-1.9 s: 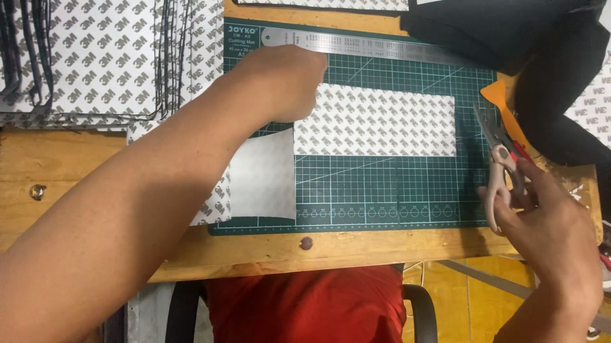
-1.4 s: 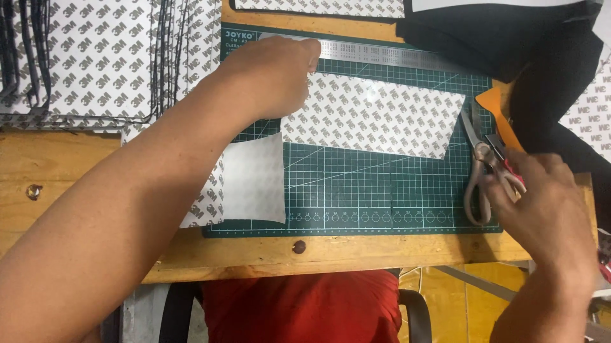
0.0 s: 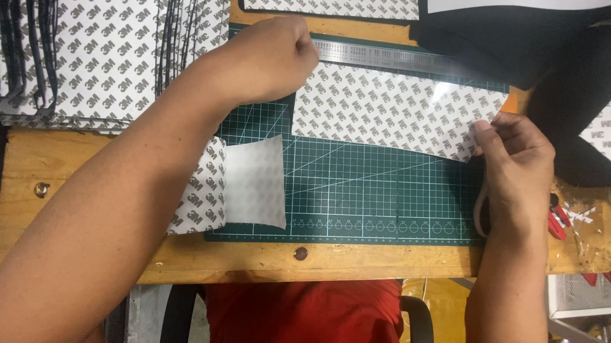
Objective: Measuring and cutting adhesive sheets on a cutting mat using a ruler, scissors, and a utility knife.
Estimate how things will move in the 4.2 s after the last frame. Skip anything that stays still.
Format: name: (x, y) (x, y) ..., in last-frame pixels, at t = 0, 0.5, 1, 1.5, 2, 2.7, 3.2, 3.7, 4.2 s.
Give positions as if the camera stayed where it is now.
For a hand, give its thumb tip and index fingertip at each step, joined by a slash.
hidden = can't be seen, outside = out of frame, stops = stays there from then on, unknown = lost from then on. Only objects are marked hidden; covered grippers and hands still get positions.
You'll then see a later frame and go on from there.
cut 3M adhesive sheet: (393, 111) (390, 111) (392, 111) (393, 105) (394, 106) (395, 91) (401, 83) (406, 90) (398, 93)
left hand: (312, 46)/(296, 60) (299, 56)/(296, 82) (290, 62)/(307, 72) (301, 69)/(304, 54) (294, 72)/(303, 58) (300, 47)/(300, 46) (292, 43)/(295, 34) (282, 60)/(307, 52) (302, 43)/(302, 24)
right hand: (481, 124)/(485, 121) (476, 123)/(480, 124) (480, 121)/(485, 119) (477, 124)/(487, 117) (467, 129)/(487, 120) (463, 133)/(488, 115) (462, 127)/(485, 122) (489, 114)/(494, 116) (488, 124)/(506, 112)

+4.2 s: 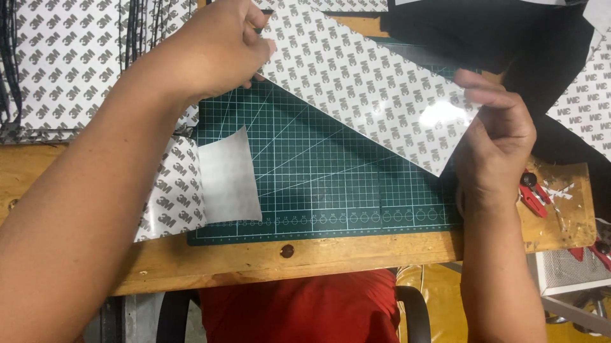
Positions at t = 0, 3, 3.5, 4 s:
cut 3M adhesive sheet: (368, 88) outside (347, 4) (347, 4)
right hand: (457, 112)/(472, 99) outside (315, 27)/(322, 37) (269, 182)/(274, 163)

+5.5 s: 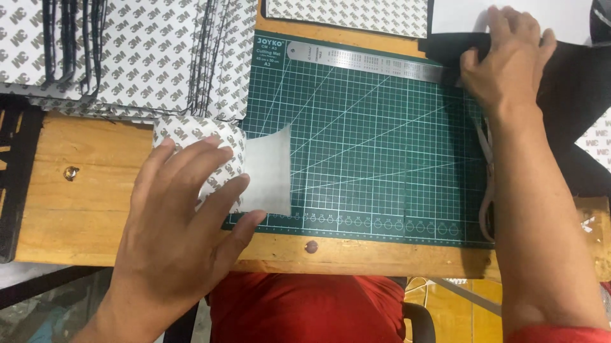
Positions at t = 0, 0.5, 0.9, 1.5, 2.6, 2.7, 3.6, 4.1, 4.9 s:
roll of 3M adhesive tape: (199, 162) (198, 166) (201, 163) (101, 165) (117, 162) stops
cut 3M adhesive sheet: (511, 19) (462, 36) (357, 143) (307, 184) (297, 187) (300, 189) (300, 187) (295, 188) (311, 190)
left hand: (263, 215)/(243, 185) (234, 218)/(130, 147) (158, 201)/(143, 154) (38, 226)/(33, 150) (71, 241)/(35, 209) (190, 282)/(166, 246) (228, 238)/(226, 218) stops
right hand: (475, 53)/(483, 28) (490, 48)/(480, 36) (353, 172)/(340, 156) (293, 220)/(303, 198) (296, 217)/(288, 195) (295, 219)/(289, 193) (390, 237)/(394, 215) (393, 237)/(391, 219) (430, 238)/(424, 214)

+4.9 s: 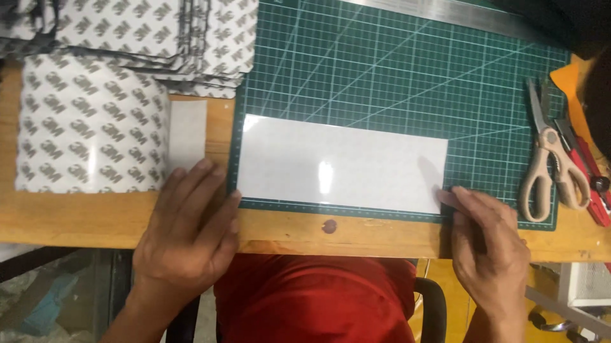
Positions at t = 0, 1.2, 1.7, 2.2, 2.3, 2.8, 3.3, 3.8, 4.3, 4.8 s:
right hand: (463, 217)/(460, 190) (462, 215)/(460, 196) (456, 215)/(462, 194) (450, 212)/(460, 195) (448, 214)/(459, 195) (453, 213)/(458, 193) (464, 214)/(459, 193) (459, 216)/(466, 189) (443, 219)/(454, 200) (449, 219)/(450, 201)

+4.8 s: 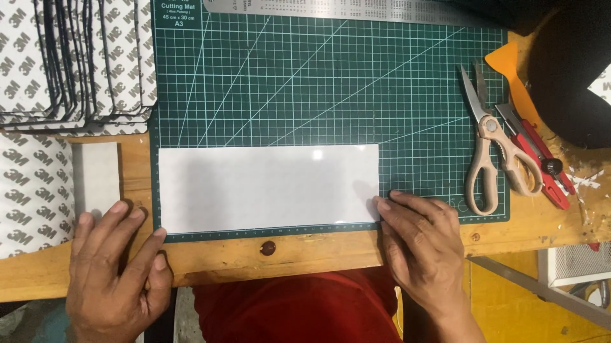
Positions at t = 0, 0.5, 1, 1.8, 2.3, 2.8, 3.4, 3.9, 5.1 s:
cut 3M adhesive sheet: (270, 188) (267, 187) (271, 185) (251, 187) (255, 187) (263, 184) (267, 185) (281, 192) (521, 132)
left hand: (157, 255)/(162, 233) (157, 255)/(159, 230) (151, 261)/(157, 234) (124, 262)/(126, 249) (141, 248)/(138, 238) (149, 263)/(152, 231) (156, 258)/(160, 231) (157, 258)/(152, 231) (152, 263)/(155, 236)
right hand: (385, 224)/(381, 207) (387, 223)/(378, 207) (388, 218)/(378, 204) (395, 214)/(384, 202) (397, 212)/(383, 203) (389, 218)/(381, 206) (373, 229)/(368, 211) (372, 230)/(372, 214) (556, 216)/(559, 209)

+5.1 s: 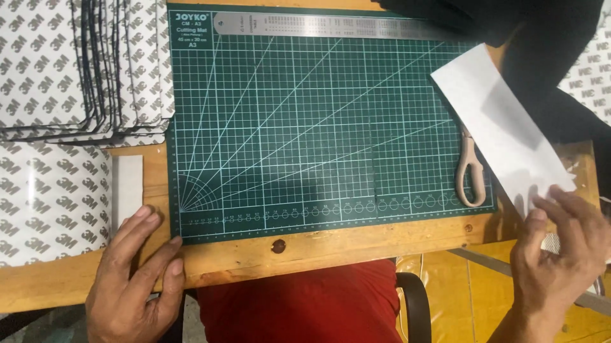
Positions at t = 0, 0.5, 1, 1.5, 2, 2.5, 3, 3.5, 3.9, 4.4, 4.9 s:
cut 3M adhesive sheet: (504, 129) (470, 118) stops
cut 3M adhesive sheet: (589, 81) (589, 81) (435, 159) (303, 226) (361, 169) (330, 170) (311, 177) (291, 185) (283, 186) stops
left hand: (177, 263)/(178, 237) (179, 262)/(180, 239) (183, 267)/(180, 240) (188, 265)/(181, 234) (187, 267)/(175, 235) (185, 268)/(178, 239) (188, 254)/(171, 240) (185, 250)/(172, 239) (182, 251)/(172, 239) (185, 251)/(170, 239) (179, 250)/(170, 238)

